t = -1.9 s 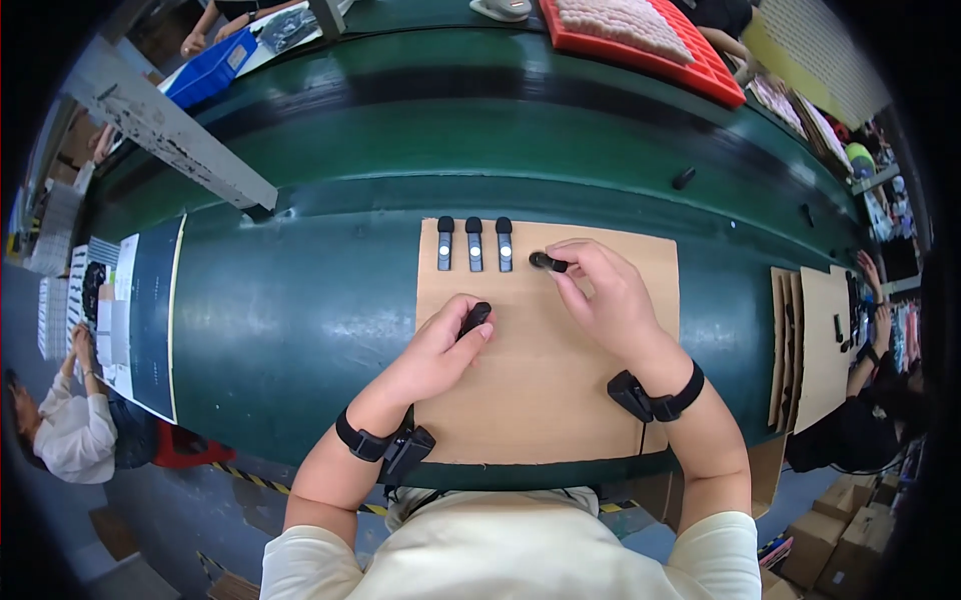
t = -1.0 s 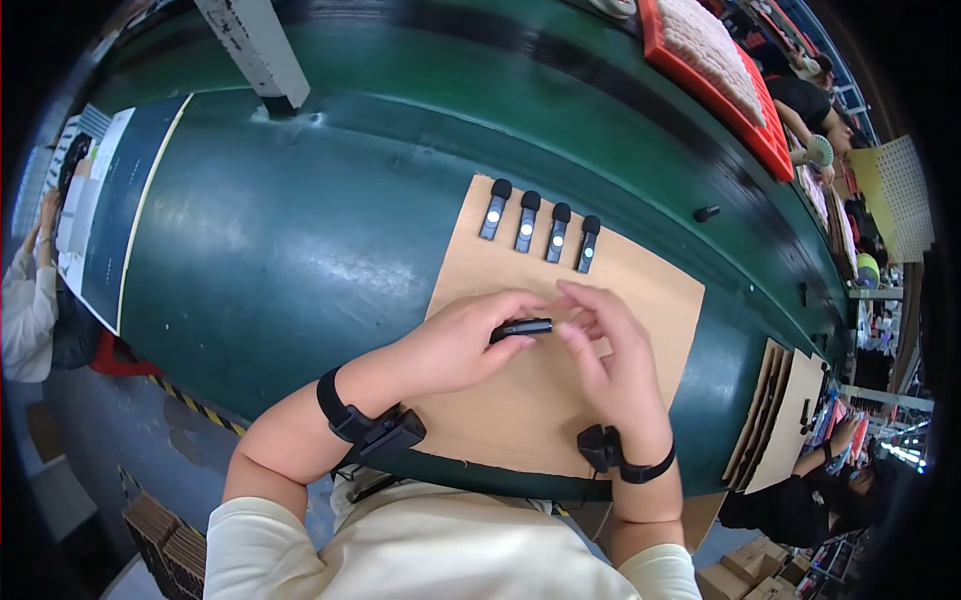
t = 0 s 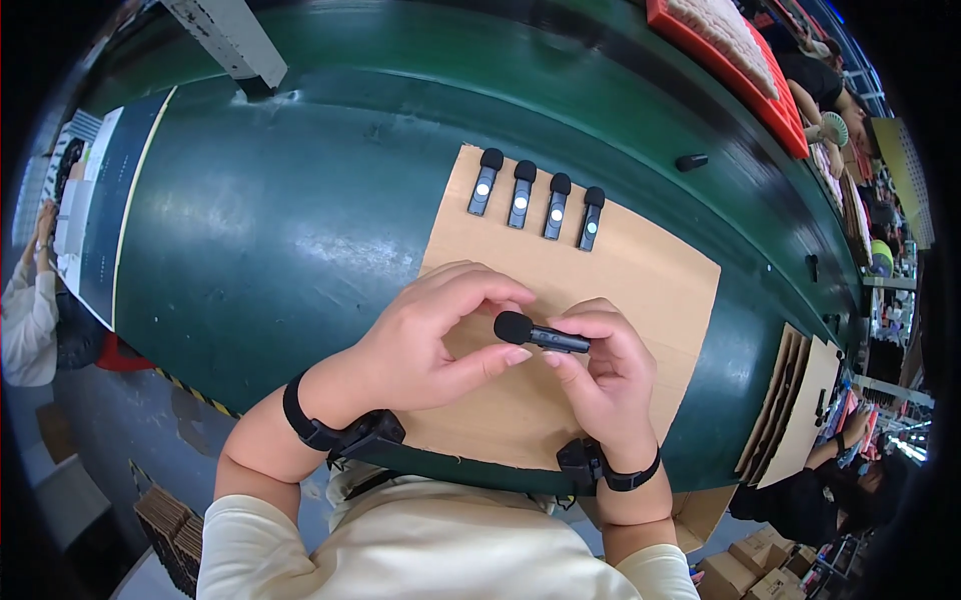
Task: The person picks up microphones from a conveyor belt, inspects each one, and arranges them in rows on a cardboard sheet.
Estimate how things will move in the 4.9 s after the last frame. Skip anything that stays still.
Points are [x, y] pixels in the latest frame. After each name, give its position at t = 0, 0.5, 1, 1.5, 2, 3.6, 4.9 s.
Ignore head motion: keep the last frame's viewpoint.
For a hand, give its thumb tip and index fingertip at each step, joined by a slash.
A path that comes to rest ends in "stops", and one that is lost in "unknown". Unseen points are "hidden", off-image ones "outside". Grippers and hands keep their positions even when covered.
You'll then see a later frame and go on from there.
black clip-on microphone: [542, 334] [538, 342] [534, 341] [564, 316] [608, 264] hidden [620, 235]
black clip-on microphone: [691, 162] [691, 162] [691, 162] [691, 162] [691, 162] [572, 229] [548, 371]
left hand: [516, 352]/[524, 311] [511, 354]/[532, 323] [512, 354]/[528, 321] [504, 342]/[511, 308] [490, 353]/[503, 320] [492, 347]/[504, 310] [523, 379]/[544, 353]
right hand: [543, 355]/[554, 321] [539, 357]/[558, 326] [540, 358]/[558, 331] [571, 331]/[582, 308] [615, 299]/[614, 272] [592, 253]/[594, 218] [540, 382]/[568, 352]

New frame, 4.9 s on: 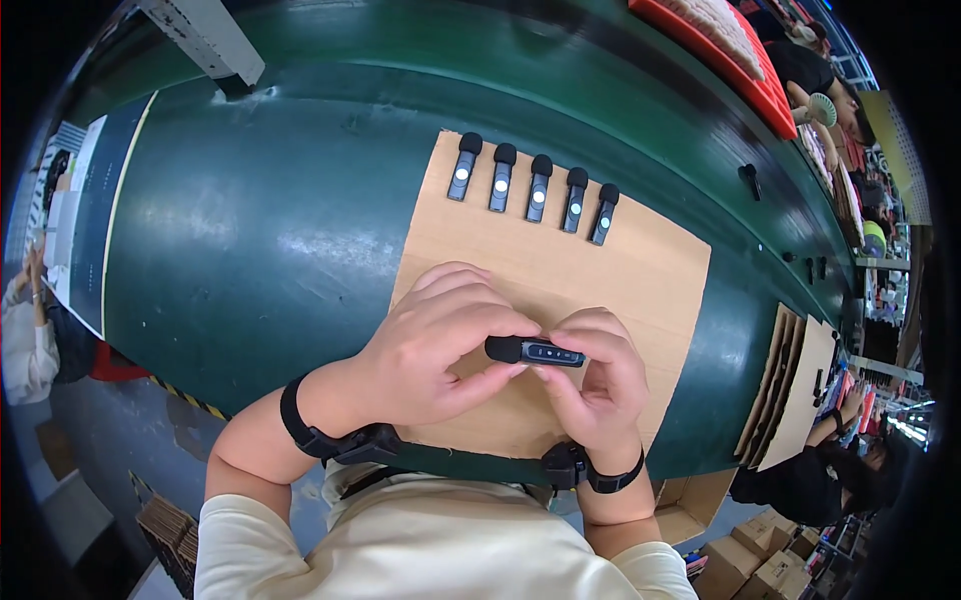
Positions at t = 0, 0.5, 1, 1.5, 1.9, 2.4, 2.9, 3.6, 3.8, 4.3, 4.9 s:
black clip-on microphone: [535, 352] [536, 354] [532, 351] [534, 360] [614, 296] [623, 259] [629, 229] stops
black clip-on microphone: [751, 181] [751, 181] [751, 181] [751, 181] [751, 181] [751, 181] [751, 181] [680, 116] [671, 159] [570, 380] [527, 382]
left hand: [510, 363]/[530, 335] [508, 363]/[531, 333] [515, 365]/[531, 334] [507, 365]/[522, 336] [488, 366]/[511, 315] [485, 366]/[513, 314] [484, 370]/[509, 317] [489, 365]/[512, 316] [485, 360]/[508, 313] [522, 385]/[542, 334] [517, 378]/[530, 344]
right hand: [528, 366]/[556, 333] [532, 363]/[559, 334] [534, 359]/[554, 340] [534, 372]/[551, 349] [612, 313]/[630, 290] [624, 296]/[633, 279] [646, 247]/[653, 224] [673, 132]/[685, 124] [661, 182]/[672, 165] [545, 376]/[570, 348] unknown

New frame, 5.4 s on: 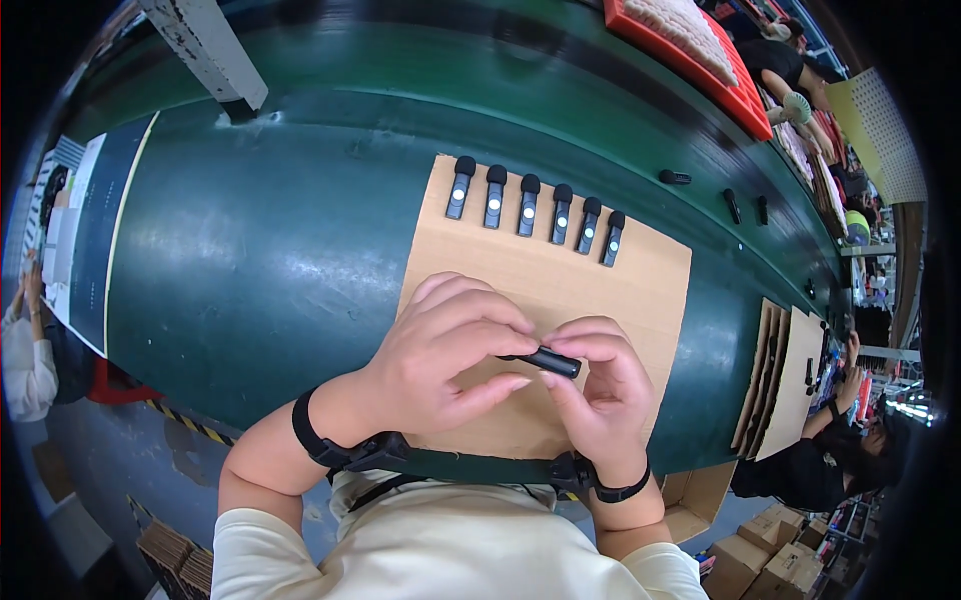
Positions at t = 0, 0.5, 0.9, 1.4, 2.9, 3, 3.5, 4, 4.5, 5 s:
black clip-on microphone: [544, 360] [637, 277] [630, 267] [634, 246] stops
black clip-on microphone: [731, 206] [731, 206] [731, 206] [731, 206] [669, 314] [668, 316] [664, 332] [647, 340] [637, 347] [633, 355]
black clip-on microphone: [674, 177] [674, 177] [674, 177] [674, 177] [577, 125] [570, 118] [637, 289] [611, 335] [593, 333] [591, 345]
left hand: [514, 374]/[528, 349] [493, 354]/[499, 322] [489, 357]/[495, 328] [487, 360]/[493, 329] [549, 127]/[540, 112] [541, 116]/[533, 105] [542, 266]/[555, 252] [524, 332]/[537, 306] [531, 351]/[542, 319] [531, 361]/[543, 333]
right hand: [536, 375]/[557, 344] [641, 292]/[649, 267] [632, 302]/[637, 284] [645, 270]/[652, 248] [622, 326]/[635, 300] [621, 327]/[634, 302] [620, 342]/[634, 314] [611, 355]/[622, 326] [602, 363]/[618, 335] [599, 367]/[614, 339]

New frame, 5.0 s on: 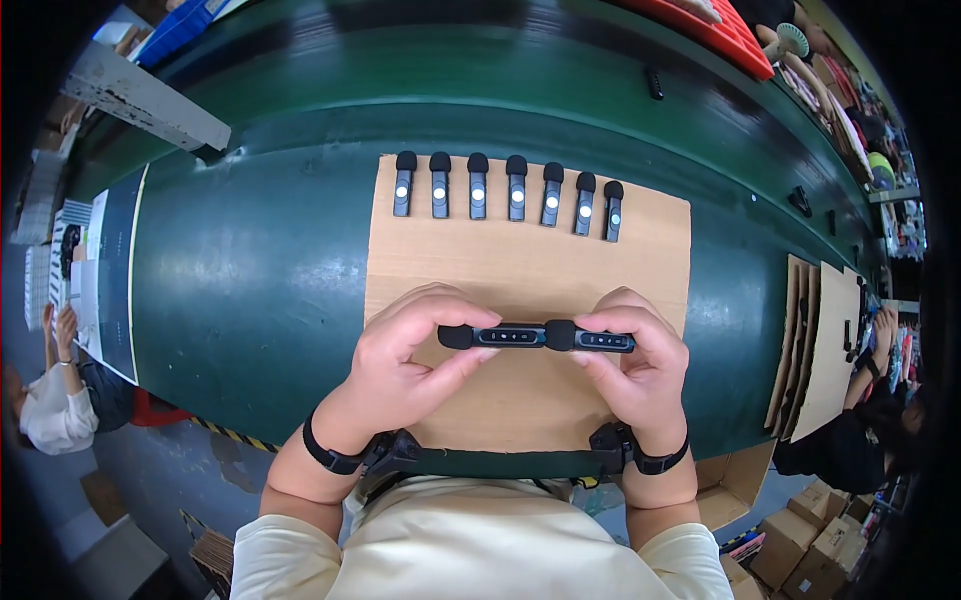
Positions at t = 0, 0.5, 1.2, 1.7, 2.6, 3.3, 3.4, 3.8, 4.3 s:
black clip-on microphone: [589, 339] [581, 341] [551, 355] [595, 307] [640, 219] stops
black clip-on microphone: [493, 336] [489, 337] [523, 353] [515, 324] [516, 331] [630, 298] [659, 272] [665, 223] [662, 222]
left hand: [486, 351]/[488, 321] [492, 354]/[498, 321] [510, 365]/[524, 334] [511, 343]/[517, 316] [513, 345]/[525, 321] [515, 367]/[539, 343] [510, 362]/[530, 338] [510, 353]/[525, 338] [497, 351]/[508, 336]
right hand: [570, 352]/[578, 320] [571, 364]/[575, 333] [548, 362]/[543, 323] [604, 329]/[605, 300] [645, 264]/[643, 239] [621, 295]/[618, 266] [648, 267]/[649, 242] [652, 204]/[649, 195] [683, 178]/[689, 167]

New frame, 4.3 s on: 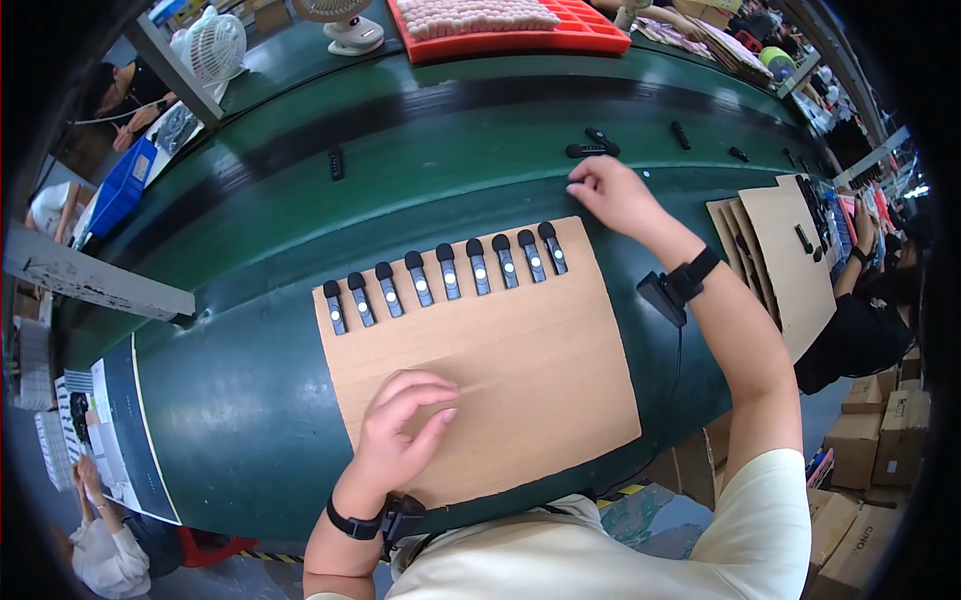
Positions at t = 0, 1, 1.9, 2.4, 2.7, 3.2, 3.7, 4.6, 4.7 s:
black clip-on microphone: [336, 162] [336, 162] [247, 243] [467, 402] [437, 509] [437, 509] [421, 488] [475, 394] [476, 395]
pair of black microphones: [595, 145] [673, 215] stops
left hand: [451, 413]/[453, 399] [286, 194]/[277, 199] [246, 252]/[243, 254] [414, 394]/[417, 384] [440, 396]/[438, 392] [426, 457]/[413, 452] [425, 501]/[413, 491] [475, 418]/[459, 387] [476, 418]/[459, 387]
right hand: [573, 193]/[576, 180] [687, 229]/[689, 213] [539, 392]/[529, 362] [502, 382]/[489, 357] [498, 358]/[488, 353] [497, 361]/[490, 357] [489, 368]/[482, 359] [501, 403]/[492, 370] [501, 401]/[491, 368]

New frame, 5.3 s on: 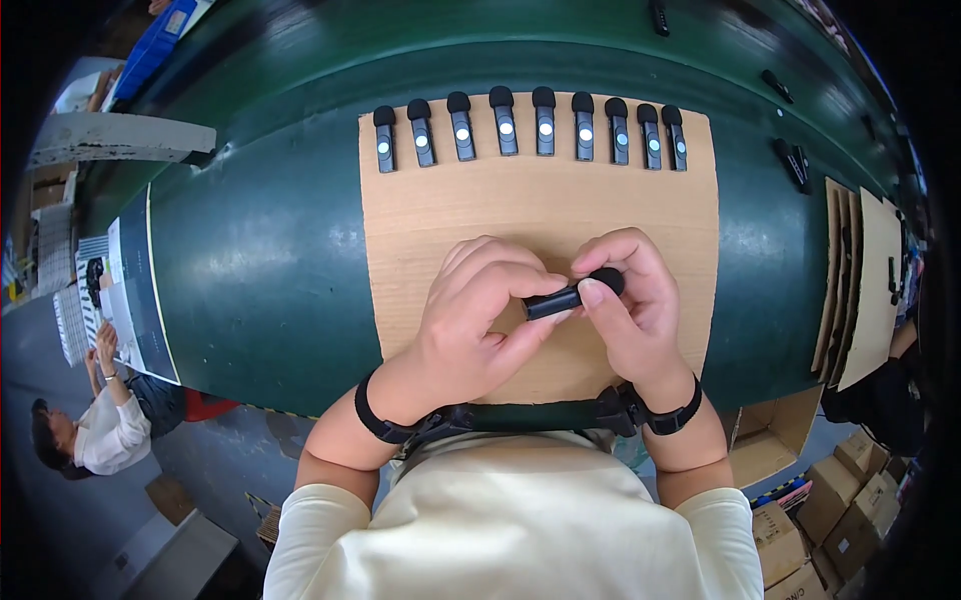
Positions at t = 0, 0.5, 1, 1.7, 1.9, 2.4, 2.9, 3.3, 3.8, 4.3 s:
black clip-on microphone: [574, 294] [548, 289] [611, 255] [702, 213] [702, 215] [710, 171] [696, 147] stops
black clip-on microphone: [776, 85] [776, 85] [776, 85] [776, 85] [776, 85] [776, 85] [776, 85] [776, 85] [644, 14] [375, 104]
left hand: [550, 308]/[551, 283] [539, 305]/[540, 275] [542, 292]/[538, 252] [538, 308]/[542, 265] stops
right hand: [579, 287]/[579, 262] [567, 280]/[557, 238] [610, 258]/[613, 215] [707, 258]/[711, 235] [704, 257]/[711, 214] [702, 202]/[707, 140] [693, 179]/[689, 114] [707, 170]/[702, 102] [646, 48]/[641, 28] [533, 236]/[537, 189]

